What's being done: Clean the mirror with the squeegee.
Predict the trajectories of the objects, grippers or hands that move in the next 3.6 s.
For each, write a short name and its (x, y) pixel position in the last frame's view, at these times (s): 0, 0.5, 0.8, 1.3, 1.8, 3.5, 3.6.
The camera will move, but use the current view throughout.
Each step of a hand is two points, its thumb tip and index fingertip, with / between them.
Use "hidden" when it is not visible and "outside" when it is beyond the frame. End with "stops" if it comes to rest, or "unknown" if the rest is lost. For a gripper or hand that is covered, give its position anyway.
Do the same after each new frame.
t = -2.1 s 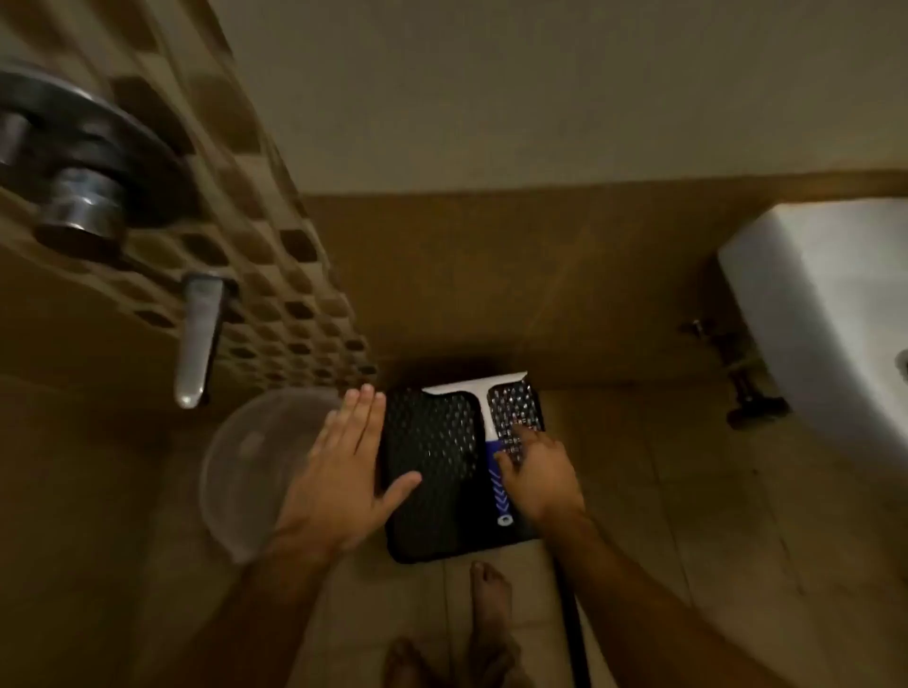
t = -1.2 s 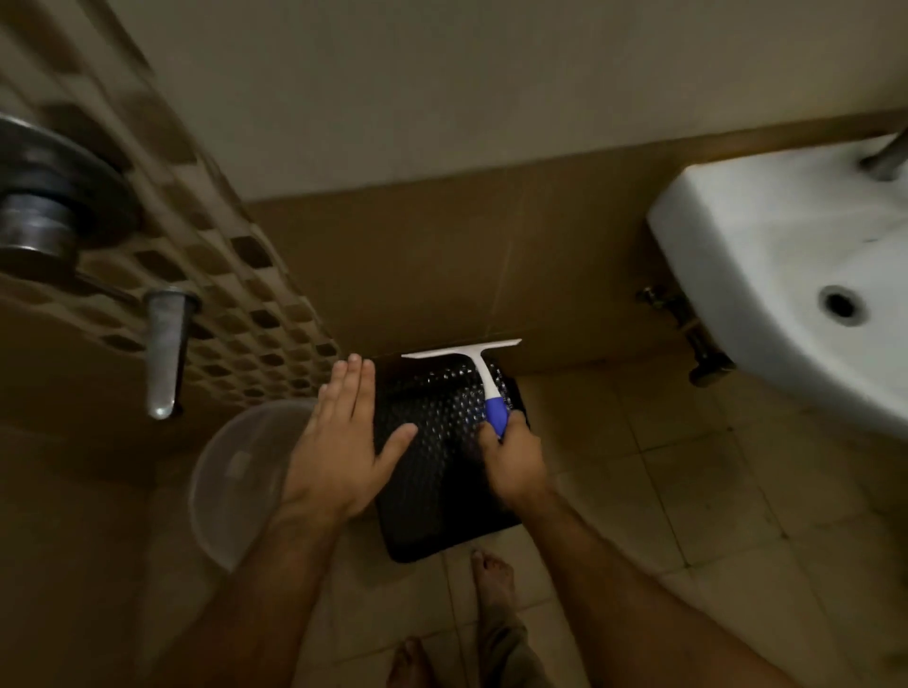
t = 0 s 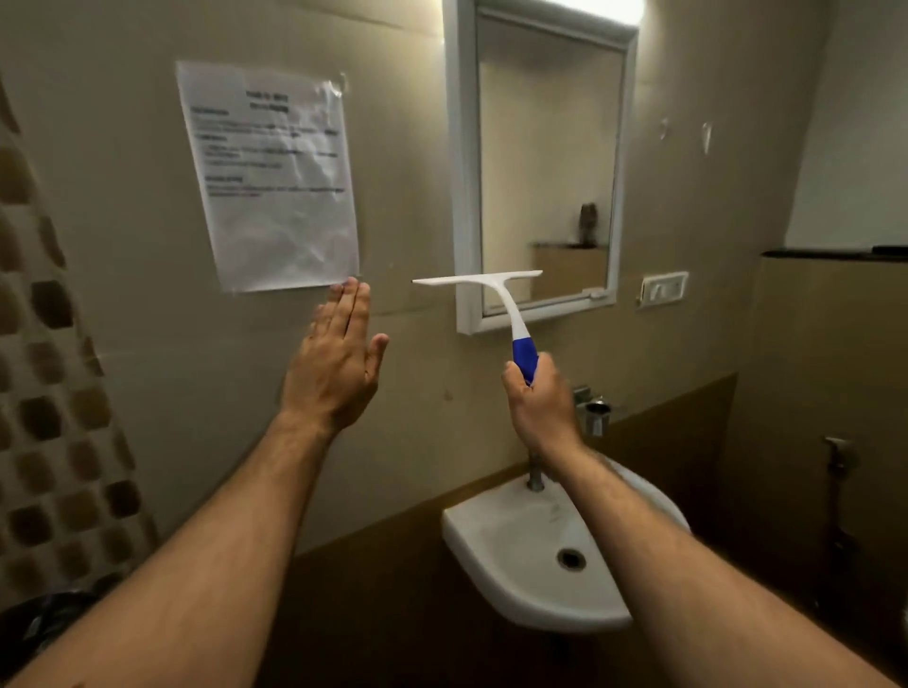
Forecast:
white squeegee with blue handle: (516, 322) (573, 167) (563, 117) (561, 91) (552, 99) hidden (564, 137)
left hand: (380, 332)/(359, 284) (471, 163)/(457, 122) (478, 121)/(469, 74) (489, 103)/(465, 53) (478, 103)/(458, 63) unknown
right hand: (507, 360)/(515, 371) (579, 187)/(560, 216) (565, 140)/(550, 154) (563, 109)/(548, 120) (552, 111)/(537, 143) unknown

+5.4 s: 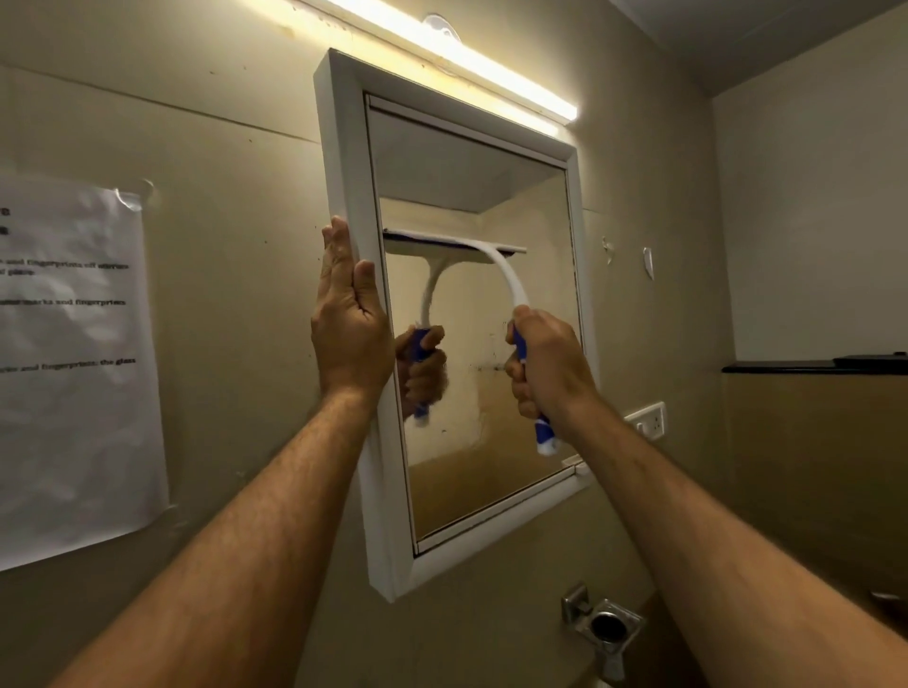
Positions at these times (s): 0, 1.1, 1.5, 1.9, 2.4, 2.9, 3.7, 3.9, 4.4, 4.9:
white squeegee with blue handle: (516, 289) (520, 330) (537, 399) (528, 389) (528, 373) (525, 373) (532, 446) (541, 494) (538, 502) (538, 488)
left hand: (359, 259)/(330, 217) (365, 291)/(336, 252) (366, 296)/(335, 262) (367, 297)/(336, 263) (368, 306)/(336, 268) (369, 309)/(341, 277) (368, 320)/(339, 285) (369, 322)/(339, 287) stops
right hand: (528, 311)/(514, 342) (523, 352)/(513, 379) (539, 422)/(532, 454) (529, 416)/(521, 445) (528, 398)/(519, 429) (527, 395)/(519, 427) (534, 473)/(522, 504) (547, 525)/(540, 553) (544, 534)/(538, 567) (544, 518)/(534, 550)

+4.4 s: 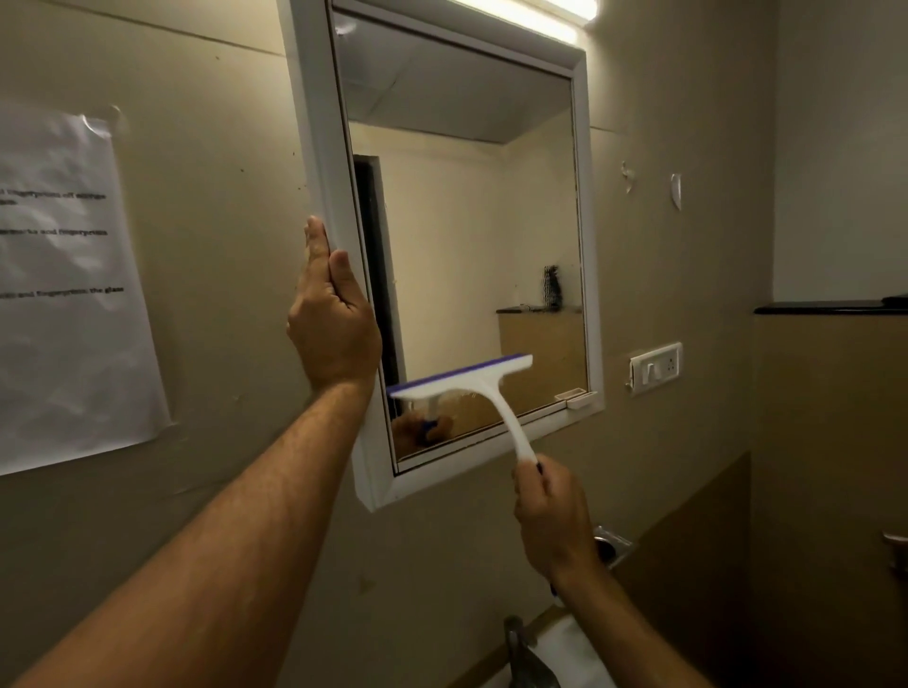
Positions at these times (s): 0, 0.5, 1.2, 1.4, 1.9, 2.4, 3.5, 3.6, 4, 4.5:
white squeegee with blue handle: (515, 430) (513, 416) (513, 420) (518, 394) (516, 457) (519, 424) (517, 432) (515, 449) (517, 406) (523, 450)
left hand: (338, 252)/(310, 220) (338, 256)/(310, 222) (339, 257)/(310, 223) (338, 261)/(310, 226) (340, 268)/(314, 233) (340, 272)/(314, 239) (339, 284)/(314, 252) stops
right hand: (519, 459)/(510, 488) (516, 443)/(505, 472) (517, 449)/(504, 474) (519, 419)/(504, 448) (520, 484)/(514, 516) (524, 452)/(514, 481) (523, 459)/(512, 488) (520, 477)/(510, 506) (522, 431)/(507, 460) (529, 476)/(519, 507)

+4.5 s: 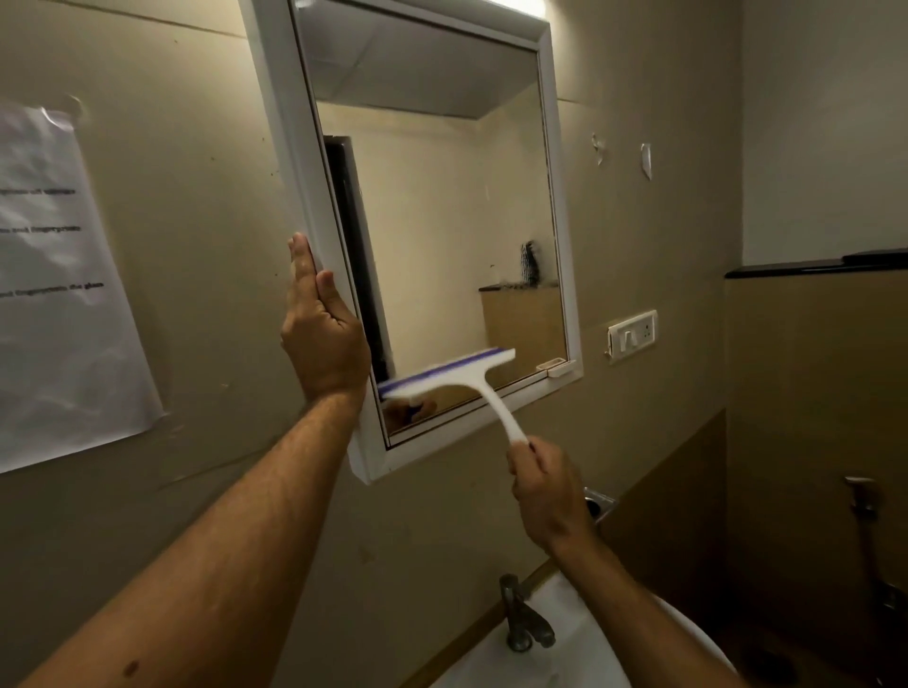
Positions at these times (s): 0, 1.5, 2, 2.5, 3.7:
white squeegee with blue handle: (506, 417) hidden (482, 145) (498, 134) (521, 165)

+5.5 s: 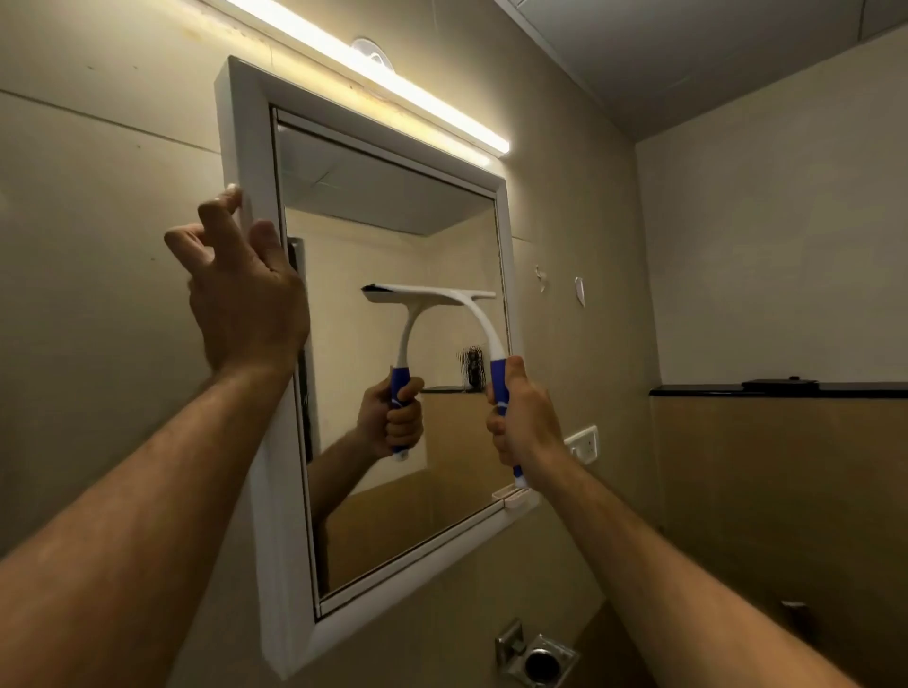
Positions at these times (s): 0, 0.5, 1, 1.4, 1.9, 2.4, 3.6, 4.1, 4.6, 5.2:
white squeegee with blue handle: (492, 339) (479, 391) (483, 452) (480, 381) (488, 423) (501, 453) (495, 427) (507, 476) (507, 473) (494, 482)
left hand: (405, 372)/(399, 398) (369, 353)/(379, 368) (267, 273)/(233, 235) (297, 302)/(274, 283) (265, 272)/(229, 232) (268, 272)/(222, 234) (273, 294)/(234, 271) (273, 328)/(231, 300) stops
right hand: (517, 354)/(487, 397) (501, 411)/(471, 447) (506, 476)/(473, 516) (494, 419)/(477, 435) (517, 460)/(491, 461) (533, 484)/(506, 487) (526, 468)/(514, 465) (533, 523)/(521, 490) (528, 521)/(521, 479) (505, 530)/(507, 480)

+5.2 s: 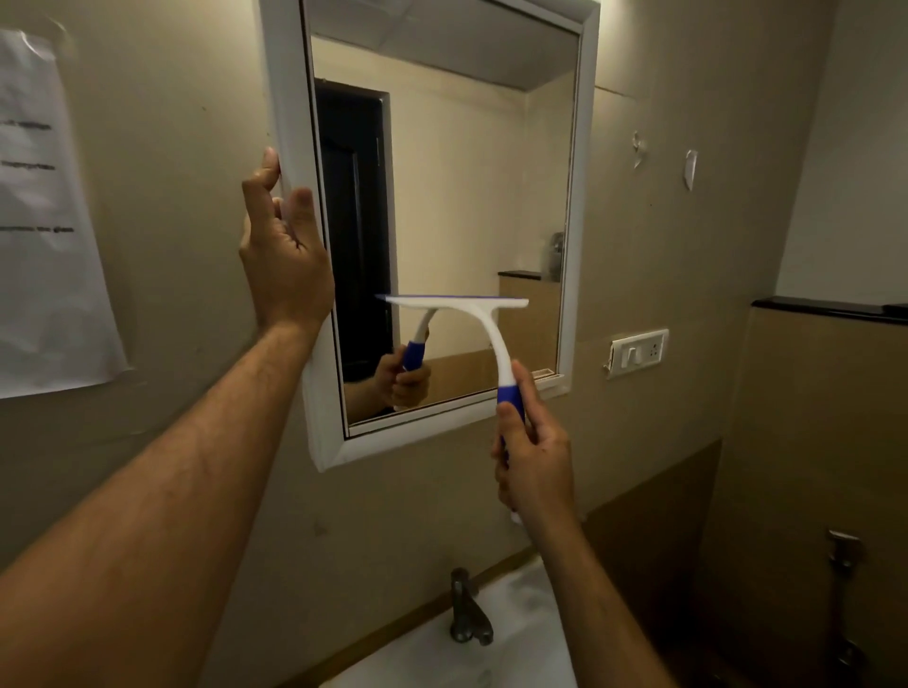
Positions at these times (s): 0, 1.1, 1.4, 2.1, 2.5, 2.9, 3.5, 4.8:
white squeegee with blue handle: (502, 360) (523, 386) (523, 369) (500, 346) (482, 433) (468, 415) (463, 413) (453, 58)
left hand: (296, 184)/(265, 154) (296, 188)/(267, 161) (294, 188)/(266, 160) (292, 188)/(265, 160) (292, 190)/(265, 159) (291, 189)/(264, 159) (293, 188)/(266, 158) (265, 35)/(241, 7)
right hand: (505, 403)/(514, 361) (523, 418)/(524, 389) (524, 401)/(525, 370) (499, 386)/(503, 352) (482, 473)/(483, 439) (465, 456)/(465, 423) (463, 452)/(462, 421) (452, 98)/(464, 68)

